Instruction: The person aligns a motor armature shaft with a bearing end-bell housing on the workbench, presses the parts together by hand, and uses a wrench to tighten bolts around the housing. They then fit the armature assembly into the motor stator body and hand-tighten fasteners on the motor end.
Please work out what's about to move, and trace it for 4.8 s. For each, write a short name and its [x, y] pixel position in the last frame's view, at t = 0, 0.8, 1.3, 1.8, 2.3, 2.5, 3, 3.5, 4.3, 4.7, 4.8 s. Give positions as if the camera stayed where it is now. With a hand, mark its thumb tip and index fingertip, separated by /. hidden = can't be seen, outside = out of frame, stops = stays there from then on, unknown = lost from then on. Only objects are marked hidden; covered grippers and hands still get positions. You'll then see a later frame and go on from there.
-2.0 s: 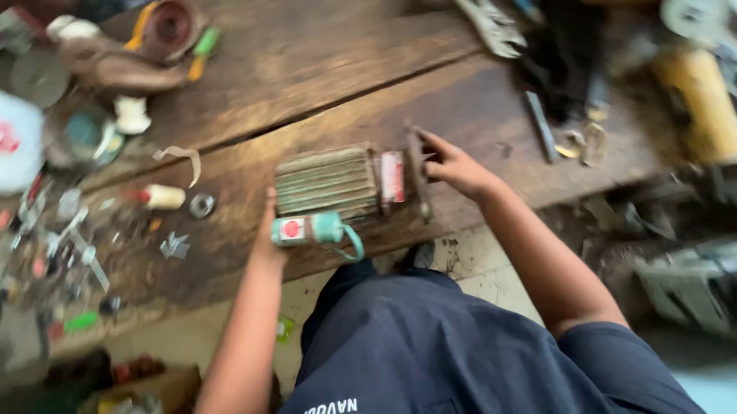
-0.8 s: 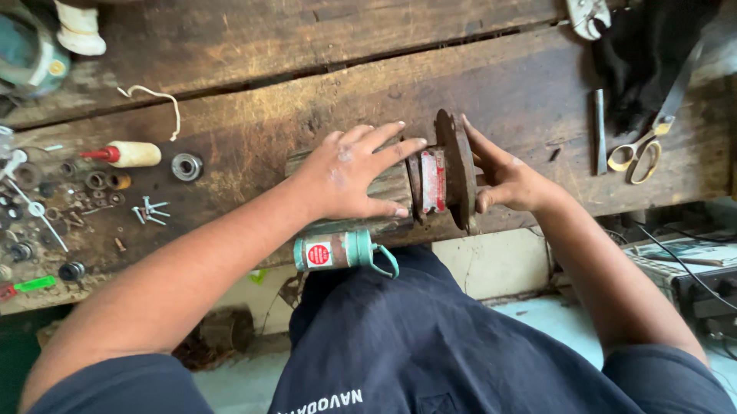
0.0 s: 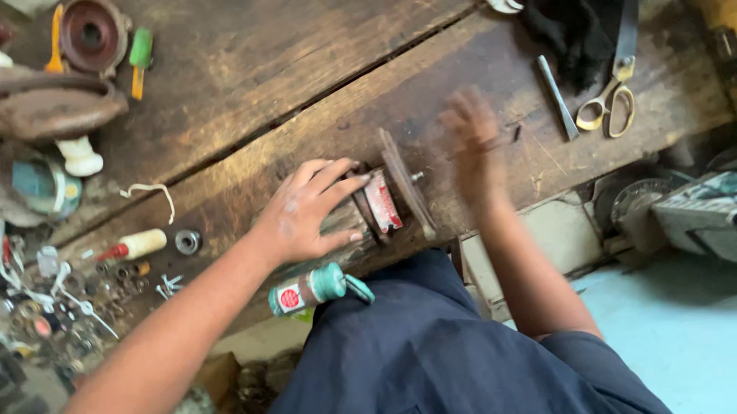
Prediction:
green finned electric motor with rusty flange: [348, 221] [343, 221] [343, 222] [348, 210] [334, 215] stops
left hand: [357, 238]/[363, 178] [355, 241]/[353, 184] [356, 240]/[357, 184] [363, 230]/[359, 173] [271, 227]/[266, 215] [202, 250]/[216, 250] [73, 344]/[154, 271] [110, 352]/[161, 306] [160, 335]/[143, 328] [173, 331]/[153, 325] [177, 323]/[156, 315]
right hand: [473, 145]/[451, 98] [406, 192]/[390, 141] [407, 194]/[392, 140] [415, 166]/[402, 124] [502, 229]/[507, 219] [394, 320]/[402, 317] [168, 301]/[163, 241] [245, 266]/[234, 244] [202, 293]/[188, 280] [199, 286]/[183, 272] [198, 286]/[182, 272]

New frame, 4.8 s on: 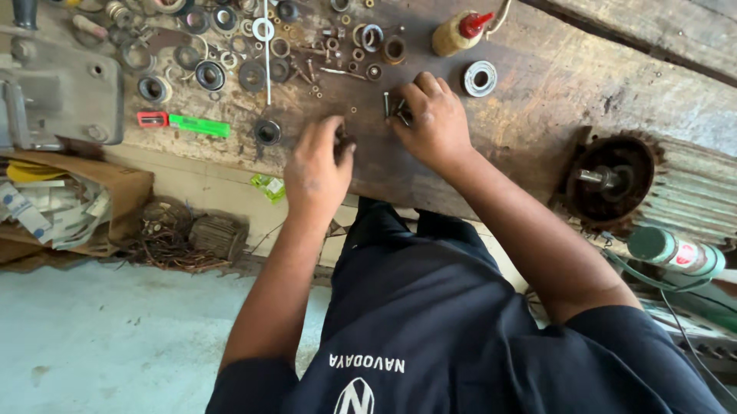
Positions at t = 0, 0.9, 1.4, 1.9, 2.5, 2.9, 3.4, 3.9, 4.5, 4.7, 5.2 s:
green finned electric motor with rusty flange: [689, 190] [689, 190] [689, 190] [689, 190] [689, 190] [689, 190] [689, 190] [688, 202] [678, 199] [680, 200] [672, 197]
small silver bolt: hidden [410, 116] [496, 218] outside [726, 265] [707, 290] [730, 275] [727, 239] [724, 195] [723, 181] [717, 179]
small silver bolt: hidden [384, 104] [363, 106] [342, 102] [633, 247] [684, 268] [693, 257] [719, 241] [707, 233] [714, 231] [711, 237]
left hand: [350, 147]/[340, 119] [378, 105]/[381, 85] [357, 101]/[361, 89] [339, 107]/[329, 100] [622, 255]/[622, 237] [672, 273]/[674, 261] [682, 258]/[696, 249] [709, 245]/[722, 235] [697, 237]/[711, 228] [703, 234]/[720, 226] [701, 243]/[714, 234]
right hand: [393, 124]/[399, 97] [415, 157]/[415, 142] [495, 234]/[502, 221] outside [723, 269]/outside [702, 293]/[716, 288] [726, 278]/outside outside [727, 187]/[728, 185] [732, 188]/outside [735, 181]/outside

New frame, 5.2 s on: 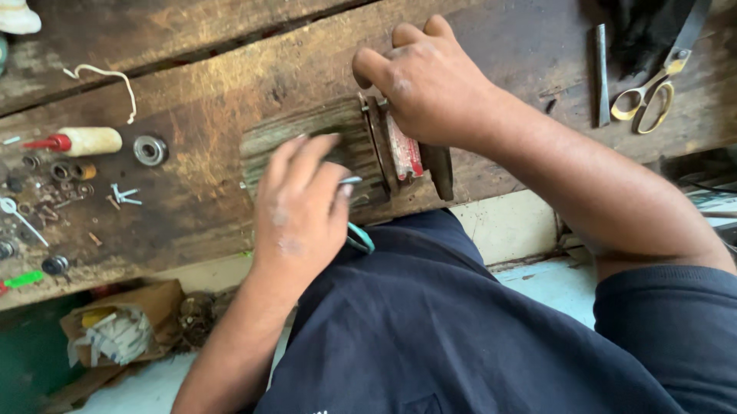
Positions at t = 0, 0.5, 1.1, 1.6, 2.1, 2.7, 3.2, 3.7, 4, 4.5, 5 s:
green finned electric motor with rusty flange: [346, 147] [337, 154] [337, 149] [336, 139] [349, 116] [348, 105] [351, 117] [353, 132] [346, 149] [332, 158] [332, 158]
small silver bolt: [372, 106] [369, 106] [371, 105] [372, 97] [369, 73] [376, 70] [382, 74] [378, 88] [376, 102] [371, 106] [369, 106]
small silver bolt: [351, 181] [391, 202] [392, 199] [394, 194] hidden hidden hidden [358, 64] [351, 73] [340, 85] [339, 82]
left hand: [347, 192]/[345, 178] [380, 209]/[381, 202] [381, 204]/[384, 196] [377, 203]/[382, 191] [351, 85]/[347, 80] [355, 61]/[356, 57] [359, 68]/[367, 58] [357, 79]/[361, 72] [350, 86]/[354, 78] [339, 99]/[339, 92] [339, 96]/[337, 91]
right hand: [399, 93]/[372, 78] [389, 85]/[366, 72] [388, 95]/[371, 79] [392, 91]/[373, 79] [384, 75]/[375, 57] [394, 77]/[385, 63] [397, 72]/[389, 61] [402, 90]/[388, 69] [394, 94]/[381, 71] [386, 95]/[373, 72] [384, 90]/[372, 78]

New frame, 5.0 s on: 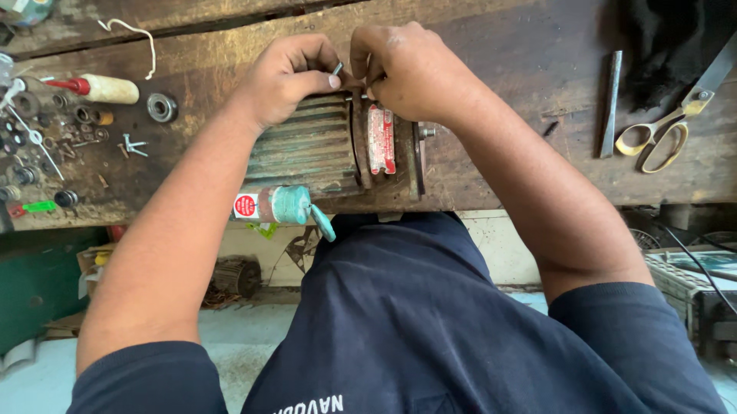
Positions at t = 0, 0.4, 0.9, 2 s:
small silver bolt: [337, 69] [343, 69] [359, 88] [365, 96]
left hand: [335, 83]/[334, 78] [342, 84]/[338, 76] [355, 100]/[352, 88] [363, 104]/[352, 87]
right hand: [377, 83]/[365, 69] [380, 94]/[372, 79] [381, 103]/[378, 89] [385, 102]/[383, 89]

